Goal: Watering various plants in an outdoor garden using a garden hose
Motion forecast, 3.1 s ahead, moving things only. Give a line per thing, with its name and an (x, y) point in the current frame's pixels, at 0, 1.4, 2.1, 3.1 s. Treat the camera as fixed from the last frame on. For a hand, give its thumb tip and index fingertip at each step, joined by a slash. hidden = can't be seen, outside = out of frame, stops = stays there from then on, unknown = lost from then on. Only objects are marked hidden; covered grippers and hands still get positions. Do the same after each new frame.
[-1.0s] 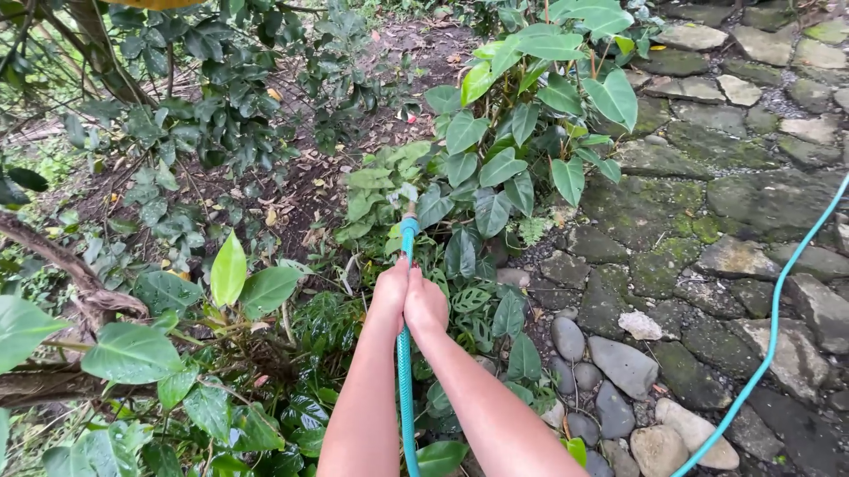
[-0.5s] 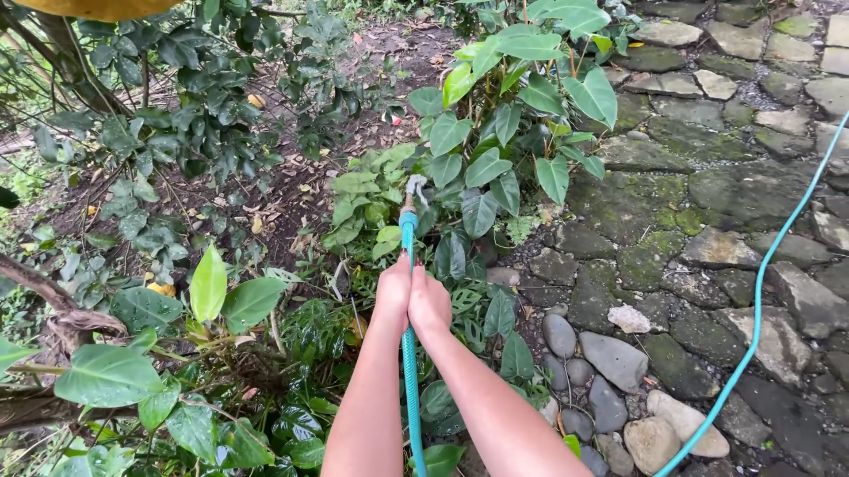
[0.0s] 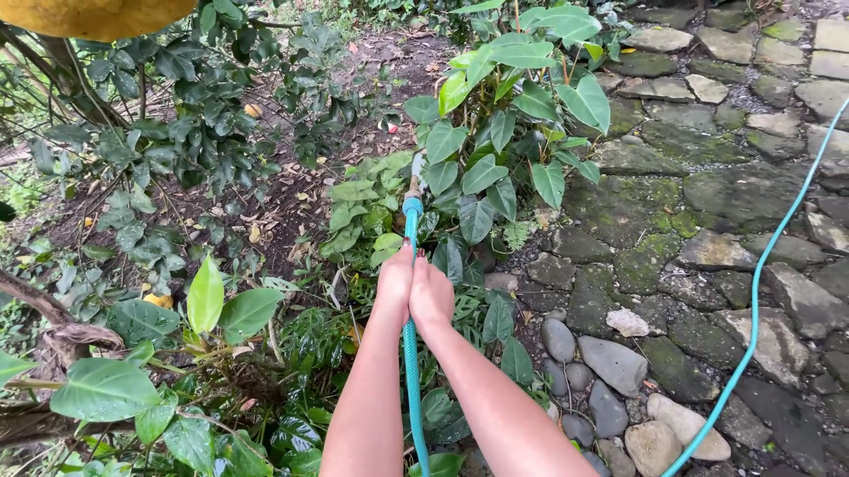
turquoise garden hose: (411, 233) (465, 91) (470, 95) (462, 128)
left hand: (415, 240)/(426, 260) (469, 101)/(477, 131) (471, 105)/(479, 133) (454, 135)/(467, 159)
right hand: (419, 255)/(409, 278) (476, 116)/(452, 149) (480, 123)/(457, 156) (470, 153)/(450, 184)

